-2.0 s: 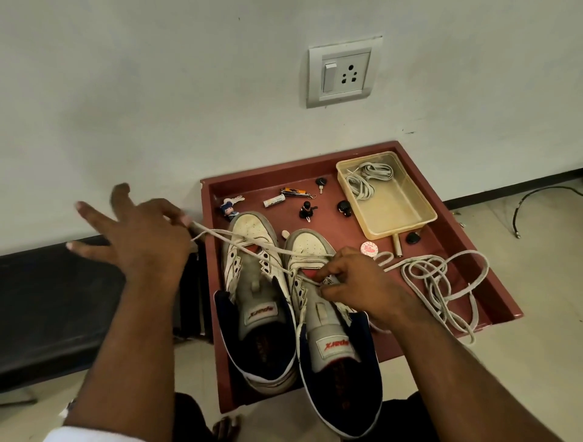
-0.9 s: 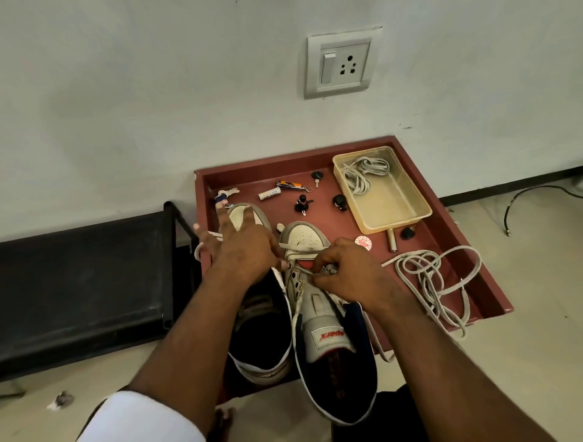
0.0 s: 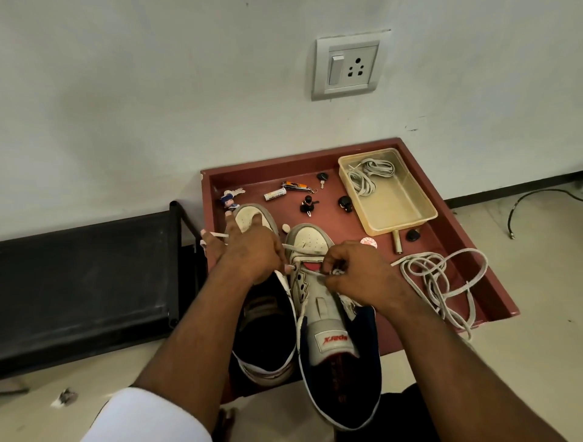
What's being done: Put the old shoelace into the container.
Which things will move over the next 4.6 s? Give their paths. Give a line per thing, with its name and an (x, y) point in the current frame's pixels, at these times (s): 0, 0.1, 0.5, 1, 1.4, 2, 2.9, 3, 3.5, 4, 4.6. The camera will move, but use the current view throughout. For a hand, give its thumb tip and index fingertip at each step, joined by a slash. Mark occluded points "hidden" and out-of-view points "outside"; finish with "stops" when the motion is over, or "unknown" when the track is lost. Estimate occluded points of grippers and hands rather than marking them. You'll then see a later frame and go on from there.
white shoelace: (303, 254) (302, 253) (267, 243) (299, 251) (294, 239) (384, 161) outside outside (410, 268) (415, 261) (349, 219)
left hand: (292, 265)/(288, 260) (284, 258)/(281, 256) (205, 200)/(203, 202) (280, 247)/(290, 241) (284, 246)/(284, 222) (399, 110)/(413, 120) (439, 172)/(446, 167) (440, 197)/(455, 184) (386, 263)/(381, 236) (414, 263)/(420, 252) (293, 229)/(299, 177)
right hand: (321, 278)/(323, 274) (321, 279)/(324, 275) (322, 278)/(325, 275) (335, 263)/(329, 258) (323, 244)/(327, 246) (302, 246)/(317, 187) outside outside (421, 268)/(406, 257) (416, 232)/(417, 252) (360, 217)/(363, 232)

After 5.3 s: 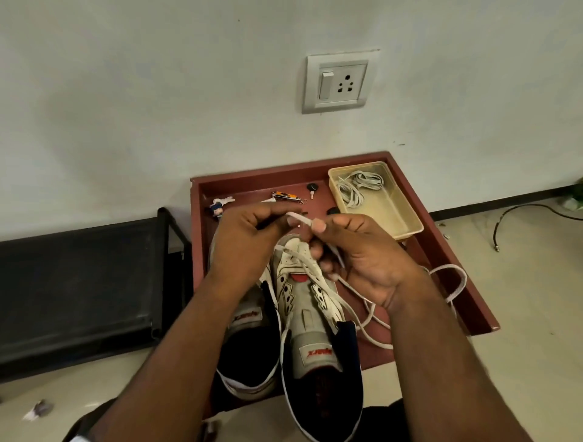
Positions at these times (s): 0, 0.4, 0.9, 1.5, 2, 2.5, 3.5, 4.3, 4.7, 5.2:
white shoelace: (314, 260) (326, 257) (282, 239) (316, 228) (301, 242) (310, 251) (294, 253) (296, 250) (342, 196) (300, 257)
left hand: (295, 216)/(302, 202) (315, 242)/(314, 252) (284, 209)/(279, 207) (304, 250)/(299, 253) (288, 216)/(297, 215) (291, 252)/(287, 251) (294, 218)/(295, 221) (293, 220)/(293, 221) (315, 239)/(330, 249) (300, 230)/(291, 219)
right hand: (312, 230)/(302, 242) (317, 213)/(308, 202) (281, 254)/(271, 257) (312, 225)/(305, 224) (299, 239)/(273, 234) (309, 255)/(304, 259) (296, 258)/(278, 254) (297, 250)/(281, 249) (348, 188)/(324, 168) (295, 253)/(279, 256)

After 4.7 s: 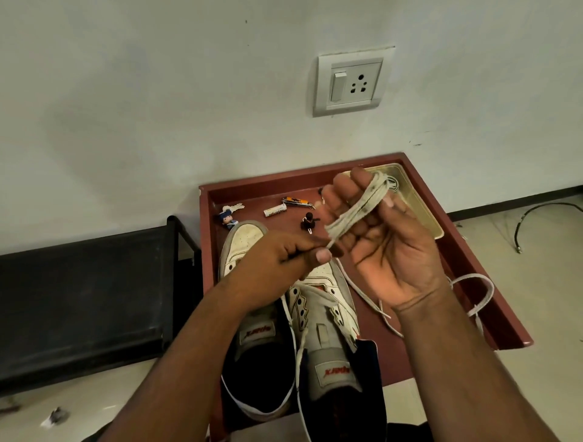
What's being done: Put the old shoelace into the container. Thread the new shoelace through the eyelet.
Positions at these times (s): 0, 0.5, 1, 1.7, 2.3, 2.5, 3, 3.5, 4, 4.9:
white shoelace: (360, 208) (316, 273) (364, 197) (366, 204) (324, 253) (344, 224) (348, 229) (393, 210) (434, 198) (402, 232)
left hand: (331, 252)/(347, 263) (315, 244)/(305, 233) (324, 254)/(323, 262) (329, 244)/(334, 257) (300, 232)/(312, 222) (312, 238)/(325, 244) (328, 238)/(338, 241) (372, 211)/(387, 225) (375, 246)/(380, 230) (377, 239)/(371, 240)
right hand: (367, 200)/(340, 178) (310, 268)/(293, 271) (366, 197)/(350, 179) (371, 198)/(338, 175) (327, 243)/(291, 241) (360, 206)/(319, 194) (368, 213)/(335, 216) (422, 188)/(396, 189) (430, 170)/(417, 189) (400, 239)/(397, 220)

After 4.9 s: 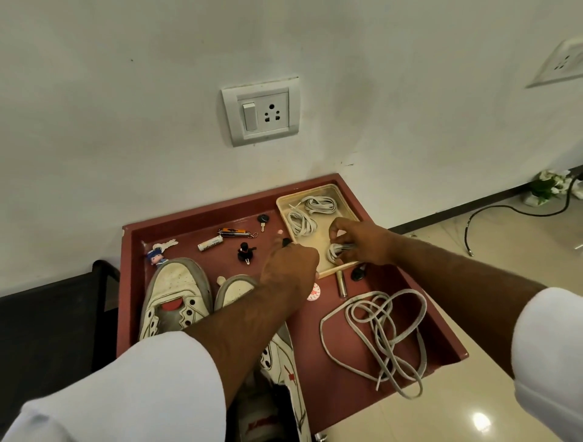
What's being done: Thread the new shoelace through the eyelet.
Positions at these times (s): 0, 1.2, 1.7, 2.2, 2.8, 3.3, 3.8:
white shoelace: (339, 252) hidden (314, 256) stops
white shoelace: (378, 333) (373, 429) (241, 247) (207, 252) (154, 282) (184, 301) (112, 255)
left hand: (313, 263)/(309, 265) (289, 319)/(302, 306) (148, 277)/(156, 289) (181, 279)/(189, 298) (158, 247)/(160, 232) (192, 288)/(218, 296) (111, 227)/(124, 215)
right hand: (338, 260)/(332, 241) (286, 338)/(291, 346) (316, 224)/(314, 224) (238, 234)/(229, 226) (168, 298)/(159, 314) (207, 246)/(203, 258) (162, 286)/(173, 303)

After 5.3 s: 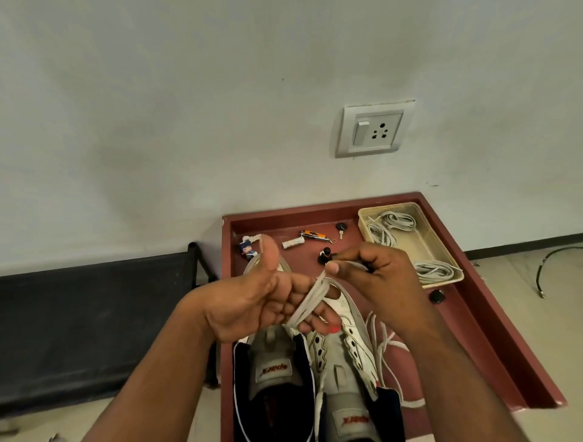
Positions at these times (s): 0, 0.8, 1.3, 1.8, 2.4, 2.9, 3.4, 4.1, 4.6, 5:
white shoelace: (312, 299) (305, 270) (281, 228) (317, 290) (277, 238) (310, 268) (301, 271) (272, 257) (297, 256) (280, 248)
left hand: (278, 245)/(335, 289) (281, 242)/(330, 259) (184, 204)/(299, 204) (294, 241)/(338, 284) (247, 220)/(296, 211) (252, 219)/(345, 263) (290, 231)/(328, 265) (262, 216)/(281, 219) (241, 208)/(325, 243) (273, 225)/(289, 242)
right hand: (325, 266)/(327, 266) (339, 248)/(332, 263) (311, 270)/(307, 295) (346, 257)/(340, 270) (324, 275)/(317, 289) (329, 257)/(330, 285) (331, 262)/(331, 261) (319, 273)/(315, 275) (322, 275)/(317, 282) (324, 263)/(318, 268)

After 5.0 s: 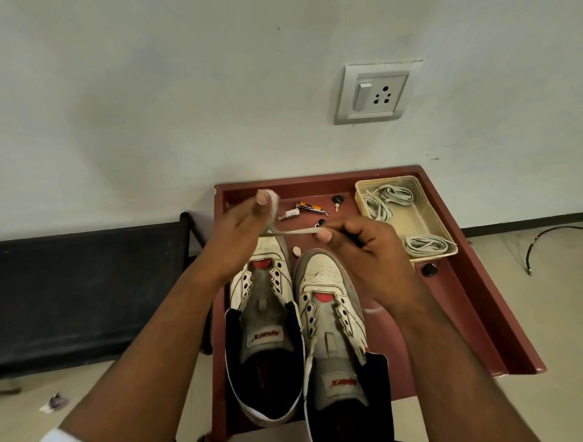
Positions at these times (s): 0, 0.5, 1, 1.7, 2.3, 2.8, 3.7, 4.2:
white shoelace: (272, 214) (260, 198) (305, 255) (310, 214) (312, 214) (297, 217) (367, 218) (409, 234)
left hand: (265, 190)/(283, 210) (214, 169)/(273, 172) (313, 227)/(325, 262) (297, 197)/(325, 210) (306, 213)/(328, 215) (303, 210)/(309, 213) (375, 222)/(378, 226) (402, 235)/(406, 244)
right hand: (317, 231)/(311, 235) (296, 252)/(296, 267) (342, 214)/(340, 225) (311, 234)/(306, 227) (313, 230)/(317, 231) (298, 244)/(298, 241) (377, 230)/(373, 234) (398, 239)/(400, 234)

